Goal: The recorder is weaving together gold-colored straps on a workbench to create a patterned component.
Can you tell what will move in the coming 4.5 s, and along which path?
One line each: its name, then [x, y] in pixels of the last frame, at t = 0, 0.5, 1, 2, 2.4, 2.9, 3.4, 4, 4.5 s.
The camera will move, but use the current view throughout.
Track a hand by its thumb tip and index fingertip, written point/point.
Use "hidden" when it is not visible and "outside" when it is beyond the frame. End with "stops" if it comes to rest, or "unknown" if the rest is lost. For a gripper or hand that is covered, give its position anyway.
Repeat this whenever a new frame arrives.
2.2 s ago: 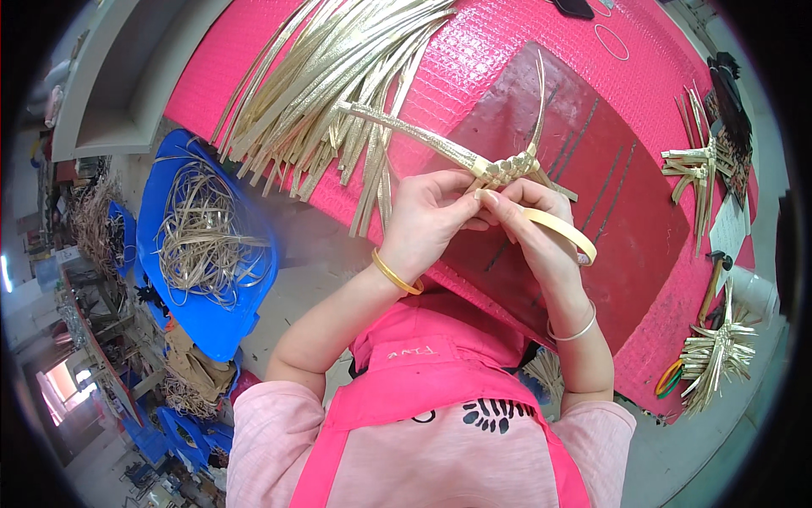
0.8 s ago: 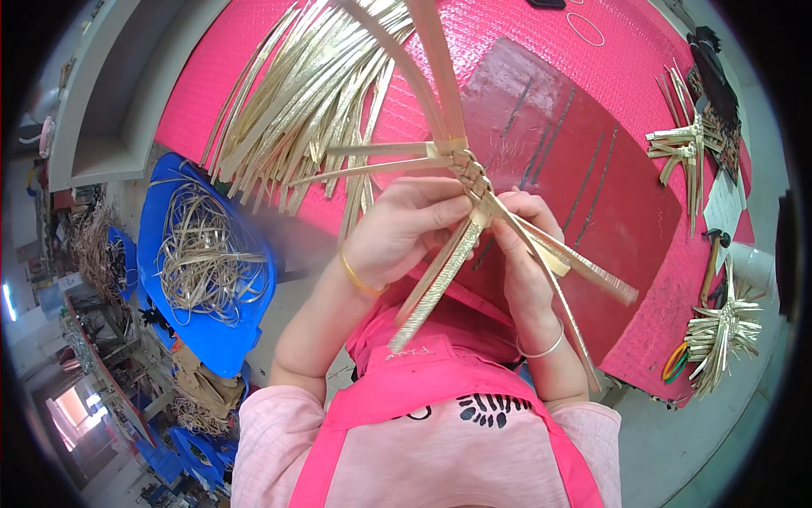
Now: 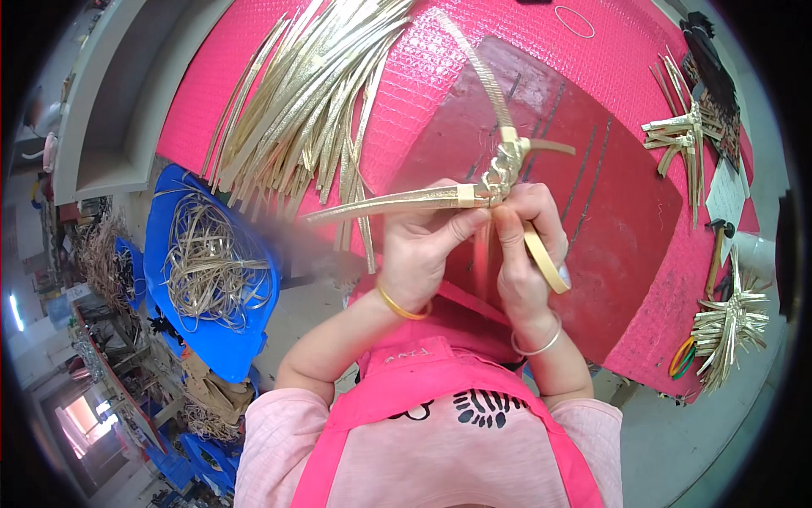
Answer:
woven gold strap piece: [501, 171] [502, 163] [554, 191] [523, 189] [544, 211] [554, 196] [709, 125] [691, 124] [691, 124]
roll of yellow tape: [546, 258] [608, 183] stops
taped bundle of gold straps: hidden hidden hidden hidden hidden hidden hidden [441, 154] [514, 194]
left hand: [480, 215]/[487, 192] [485, 202]/[487, 181] [490, 182]/[488, 167] [514, 234]/[513, 243] [535, 256]/[530, 268] [533, 236]/[523, 234] [348, 56]/[339, 49] [428, 164]/[419, 162] [404, 45]/[391, 47]
right hand: [495, 210]/[502, 217] [577, 217]/[591, 205] [542, 205]/[523, 192] [526, 203]/[509, 201] [547, 228]/[535, 225] [553, 211]/[550, 202] [730, 139]/[727, 131] [452, 141]/[437, 139] [511, 187]/[504, 190]

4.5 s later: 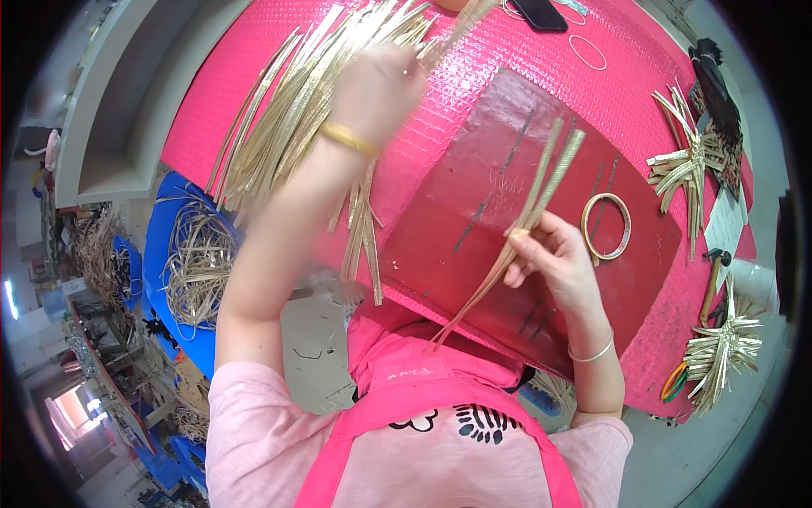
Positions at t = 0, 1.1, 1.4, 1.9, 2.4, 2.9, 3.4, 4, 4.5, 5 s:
taped bundle of gold straps: [520, 234] [537, 258] [503, 259] [493, 223] [497, 227] [505, 204] [505, 219] [496, 180] [488, 200] [498, 192]
taped bundle of gold straps: [429, 57] [513, 208] [486, 206] [475, 216] [478, 225] [480, 199] [481, 204] [469, 177] [463, 197] [472, 187]
left hand: [417, 72]/[403, 73] [528, 207]/[515, 198] [496, 210]/[497, 206] [469, 223]/[473, 211] [472, 242]/[480, 222] [489, 212]/[482, 202] [488, 218]/[488, 209] [473, 204]/[475, 209] [464, 222]/[468, 217] [471, 220]/[470, 223]
right hand: [519, 228]/[511, 229] [532, 262]/[514, 245] [496, 262]/[491, 245] [505, 231]/[506, 211] [503, 235]/[505, 218] [514, 216]/[520, 203] [499, 249]/[499, 229] [494, 204]/[491, 204] [500, 219]/[498, 210] [489, 235]/[488, 222]

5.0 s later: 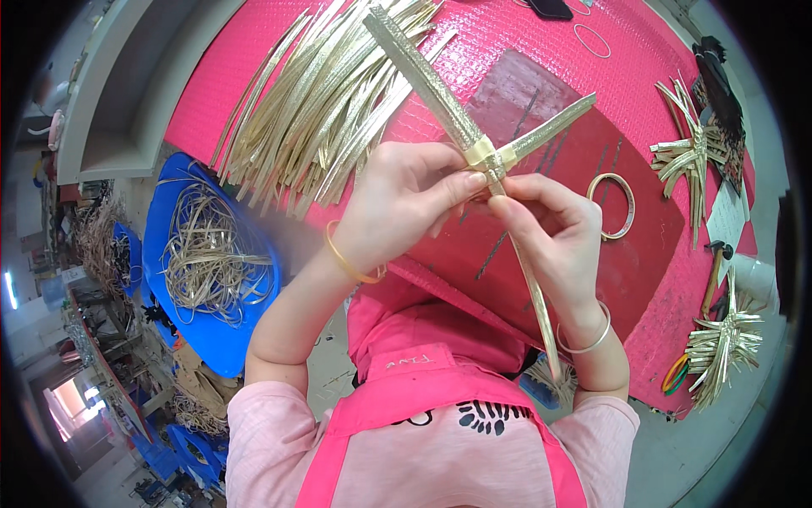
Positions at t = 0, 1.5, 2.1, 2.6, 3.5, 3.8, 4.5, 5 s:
taped bundle of gold straps: [505, 157] [490, 151] [498, 150] [488, 162] [482, 151] [479, 161] [472, 158] [489, 153]
taped bundle of gold straps: [480, 152] [466, 150] [478, 145] [474, 160] [470, 150] [468, 160] [462, 160] [478, 152]
left hand: [479, 183]/[477, 189] [469, 185]/[466, 176] [479, 179]/[481, 170] [480, 194]/[490, 184] [470, 174]/[473, 159] [472, 196]/[473, 188] [454, 193]/[459, 176] [474, 187]/[479, 175]
right hand: [496, 199]/[495, 188] [497, 185]/[515, 156] [503, 204]/[499, 192] [497, 194]/[506, 191] [492, 179]/[511, 157] [507, 186]/[512, 175] [487, 194]/[495, 189] [495, 199]/[498, 189]

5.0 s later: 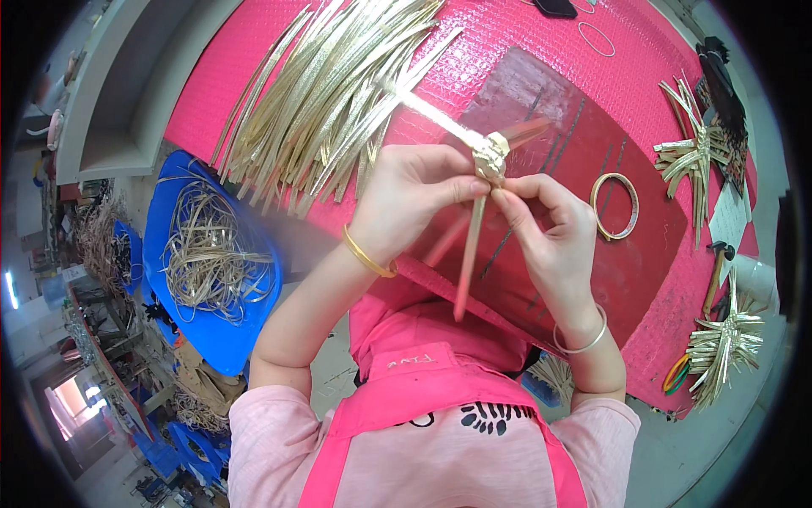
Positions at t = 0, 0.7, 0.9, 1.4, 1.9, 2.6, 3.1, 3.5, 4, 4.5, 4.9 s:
roll of yellow tape: [614, 207] [614, 207] [614, 207] [614, 207] [614, 207] [614, 207] [617, 191] [607, 220] [620, 227] [649, 252] [636, 315]
taped bundle of gold straps: [495, 152] [504, 156] [495, 148] [482, 154] [500, 161] [510, 165] [530, 189] [558, 218] [552, 217] [533, 168] [519, 143]
taped bundle of gold straps: [483, 151] [498, 149] [489, 141] [473, 150] [489, 157] [498, 160] [523, 186] [551, 214] [545, 211] [525, 164] [512, 140]
left hand: [480, 186]/[484, 174] [484, 185]/[487, 175] [481, 172]/[480, 168] [471, 190]/[475, 183] [484, 199]/[484, 205] [504, 214]/[507, 211] [519, 227]/[518, 232] [539, 256]/[547, 250] [532, 251]/[540, 242] [519, 208]/[526, 208] [515, 185]/[523, 176]
right hand: [500, 198]/[503, 188] [517, 185]/[492, 191] [504, 178]/[495, 166] [496, 188]/[512, 162] [492, 172]/[493, 161] [507, 181]/[507, 170] [599, 208]/[605, 205] [601, 217]/[606, 199] [579, 234]/[597, 228] [595, 200]/[593, 209] [552, 316]/[565, 309]

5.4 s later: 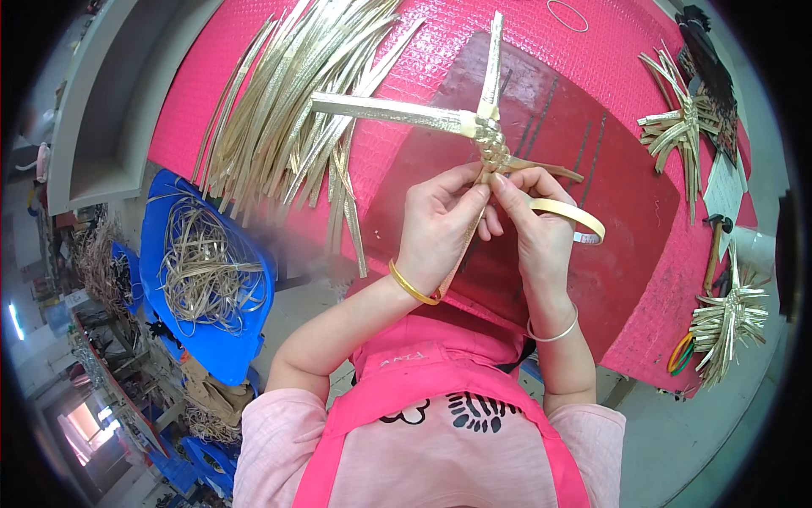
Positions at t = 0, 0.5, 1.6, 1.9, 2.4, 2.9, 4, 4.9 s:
roll of yellow tape: [567, 220] [561, 229] [546, 244] [544, 248] [554, 229] [577, 256] [552, 210] [546, 243]
taped bundle of gold straps: [491, 142] [535, 164] [515, 177] [486, 167] [440, 147] [457, 120] [469, 151] [540, 214]
taped bundle of gold straps: [483, 138] [531, 159] [515, 175] [483, 167] [436, 145] [454, 117] [463, 154] [533, 211]
left hand: [486, 184]/[500, 169] [502, 182]/[532, 166] [468, 192]/[480, 187] [472, 219]/[471, 196] [466, 183]/[479, 176] [529, 251]/[528, 243] [454, 186]/[472, 183] [492, 214]/[517, 182]
right hand: [502, 179]/[506, 189] [520, 202]/[501, 192] [496, 205]/[496, 198] [483, 197]/[491, 199] [519, 178]/[514, 183] [575, 233]/[551, 157] [476, 193]/[483, 208] [504, 217]/[505, 195]

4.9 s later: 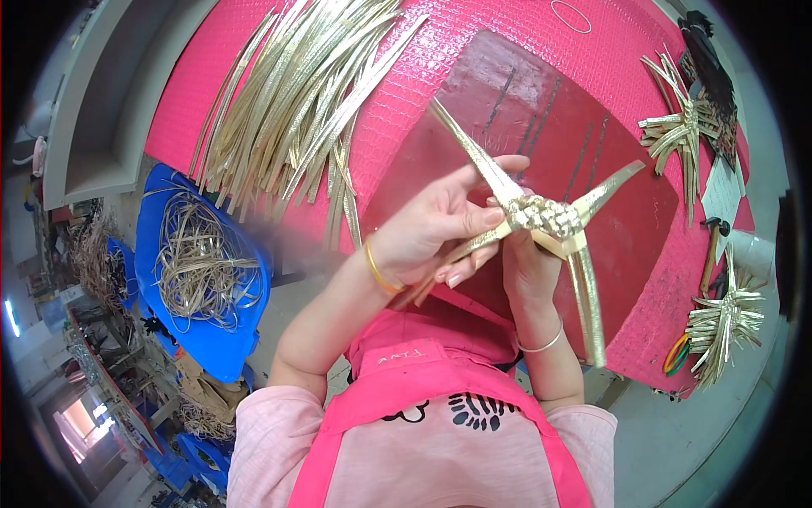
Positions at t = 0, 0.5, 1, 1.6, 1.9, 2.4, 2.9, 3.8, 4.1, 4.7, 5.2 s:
roll of yellow tape: [548, 244] [556, 259] [559, 244] [584, 210] [582, 209] [604, 211] [604, 211] [604, 211] [604, 211] [604, 211] hidden
taped bundle of gold straps: [546, 215] [505, 168] [517, 179] [489, 145] [650, 154] [688, 107] stops
taped bundle of gold straps: [539, 212] [501, 165] [514, 179] [486, 144] [646, 154] [688, 107] stops
taped bundle of gold straps: hidden hidden hidden [366, 89] [366, 89] [375, 74] [501, 165] [525, 175] [526, 138] [497, 138] [487, 135]
taped bundle of gold straps: hidden hidden hidden hidden hidden hidden [326, 38] [476, 98] [469, 129] [468, 140] [459, 134]
left hand: [496, 213]/[521, 182] [480, 204]/[499, 195] [483, 209]/[486, 195] [472, 190]/[477, 169] [582, 223]/[587, 201] [375, 81]/[371, 79] [331, 35]/[320, 30] [487, 92]/[468, 88] [466, 127]/[480, 131] [466, 151]/[470, 131] [468, 145]/[465, 138]
right hand: [507, 217]/[509, 194] [514, 217]/[512, 210] [493, 209]/[498, 213] [547, 239]/[550, 217] [634, 165]/[626, 150] [589, 153]/[576, 136] [500, 165]/[504, 168] [520, 174]/[504, 160] [521, 157]/[521, 141] [497, 149]/[503, 139] [494, 154]/[499, 133]

